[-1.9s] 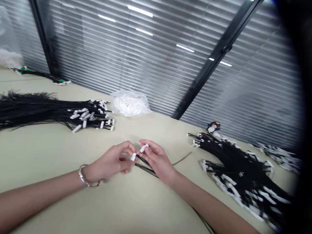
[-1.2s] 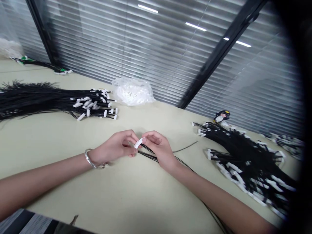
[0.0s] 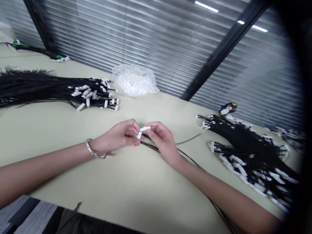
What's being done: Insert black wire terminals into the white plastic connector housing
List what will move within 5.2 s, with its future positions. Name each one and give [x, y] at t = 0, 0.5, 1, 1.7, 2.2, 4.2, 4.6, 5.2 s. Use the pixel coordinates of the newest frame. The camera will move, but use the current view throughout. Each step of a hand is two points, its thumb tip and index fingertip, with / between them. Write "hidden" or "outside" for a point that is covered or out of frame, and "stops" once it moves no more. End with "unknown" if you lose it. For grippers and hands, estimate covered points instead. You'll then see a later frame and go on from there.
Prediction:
white plastic connector housing: [145, 129] [143, 132] [141, 129] [138, 126] [139, 128] [140, 130] [142, 131] [142, 133]
black wire harness with white plug: [157, 149] [155, 147] [165, 153] [163, 164] [159, 168] [151, 172] stops
left hand: [140, 142]/[140, 133] [143, 140]/[142, 131] [141, 132]/[146, 130] [140, 129]/[139, 126] [141, 130]/[140, 128] [140, 135]/[141, 129] [142, 137]/[143, 130] [142, 137]/[143, 132]
right hand: [149, 130]/[146, 128] [148, 130]/[144, 131] [149, 129]/[146, 134] [151, 135]/[152, 140] [151, 134]/[159, 140] [205, 105]/[204, 93] [155, 137]/[152, 134] [154, 138]/[154, 136]

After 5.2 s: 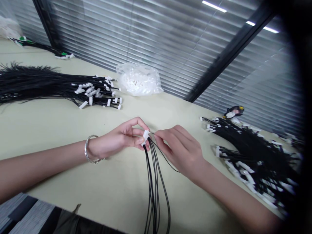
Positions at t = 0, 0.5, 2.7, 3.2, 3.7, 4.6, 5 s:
white plastic connector housing: [146, 135] [147, 135] [143, 127] [146, 132] stops
left hand: [146, 139]/[147, 133] [144, 142]/[150, 135] [143, 135]/[145, 125] [146, 138]/[148, 131] [146, 139]/[148, 134] stops
right hand: [158, 141]/[158, 138] [158, 145]/[155, 139] [223, 115]/[209, 100] [162, 138]/[162, 135] [161, 138]/[163, 137] [162, 139]/[164, 138] [162, 141]/[162, 139]

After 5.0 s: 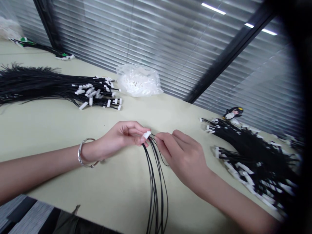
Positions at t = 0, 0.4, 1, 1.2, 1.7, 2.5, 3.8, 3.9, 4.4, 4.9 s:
white plastic connector housing: [147, 135] [148, 136] [146, 131] [144, 129] [144, 128] [150, 143] [147, 135] stops
black wire harness with white plug: [155, 178] [156, 179] [149, 178] [142, 177] [145, 175] [138, 180] [143, 178] stops
left hand: [145, 141]/[149, 134] [147, 142]/[149, 136] [146, 136]/[149, 128] [142, 136]/[146, 126] [143, 134]/[146, 125] [149, 146]/[154, 141] [145, 142]/[150, 131] stops
right hand: [162, 142]/[161, 140] [157, 142]/[158, 139] [164, 134]/[165, 134] [186, 113]/[185, 117] [195, 116]/[181, 114] [183, 115]/[182, 127] [155, 156]/[149, 149] [154, 153]/[149, 146] [152, 152]/[149, 146] [153, 153]/[153, 147]

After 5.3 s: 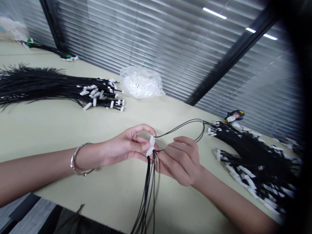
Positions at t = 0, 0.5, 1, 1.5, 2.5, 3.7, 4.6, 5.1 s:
white plastic connector housing: [152, 140] [147, 130] [148, 133] [151, 137] [153, 138] [148, 133] stops
black wire harness with white plug: [148, 180] [147, 172] [148, 174] [149, 178] [149, 178] [141, 174] [143, 171] [143, 173]
left hand: [151, 146]/[154, 137] [147, 136]/[148, 126] [149, 137]/[149, 129] [151, 141]/[152, 134] [150, 143]/[157, 136] [145, 141]/[150, 130] [147, 135]/[148, 128] [148, 137]/[149, 130]

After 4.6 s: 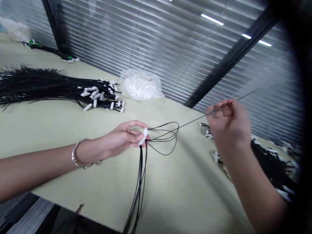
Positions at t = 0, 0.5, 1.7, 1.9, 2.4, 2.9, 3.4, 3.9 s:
white plastic connector housing: [146, 132] [146, 134] [149, 137] [149, 138] [149, 139] [149, 139] [148, 148] [144, 127]
black wire harness with white plug: [141, 172] [142, 173] [143, 174] [143, 174] [143, 174] [143, 174] [132, 180] [138, 167]
left hand: [146, 136]/[146, 130] [147, 138]/[147, 131] [148, 142]/[150, 134] [148, 142]/[152, 135] [148, 142]/[152, 138] [149, 142]/[152, 138] [145, 151]/[151, 145] [142, 133]/[143, 124]
right hand: [235, 102]/[226, 105] [176, 132]/[175, 128] [162, 143]/[165, 141] [159, 144]/[162, 142] [158, 147]/[160, 143] [158, 146]/[159, 143] [172, 122]/[182, 108] [172, 137]/[169, 131]

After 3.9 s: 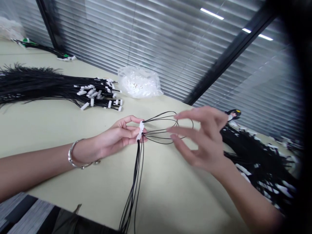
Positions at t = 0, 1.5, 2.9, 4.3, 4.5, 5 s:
white plastic connector housing: [141, 125] [143, 128] [145, 132] [146, 152] [143, 129] [141, 125]
black wire harness with white plug: [136, 166] [138, 167] [139, 169] [133, 181] [136, 167] [141, 163]
left hand: [139, 132]/[141, 122] [142, 133]/[143, 126] [145, 136]/[147, 129] [143, 158]/[149, 151] [142, 134]/[144, 127] [140, 130]/[141, 123]
right hand: [171, 135]/[167, 129] [263, 101]/[247, 81] [164, 140]/[163, 137] [166, 124]/[175, 111] [168, 124]/[174, 109] [166, 133]/[160, 131]

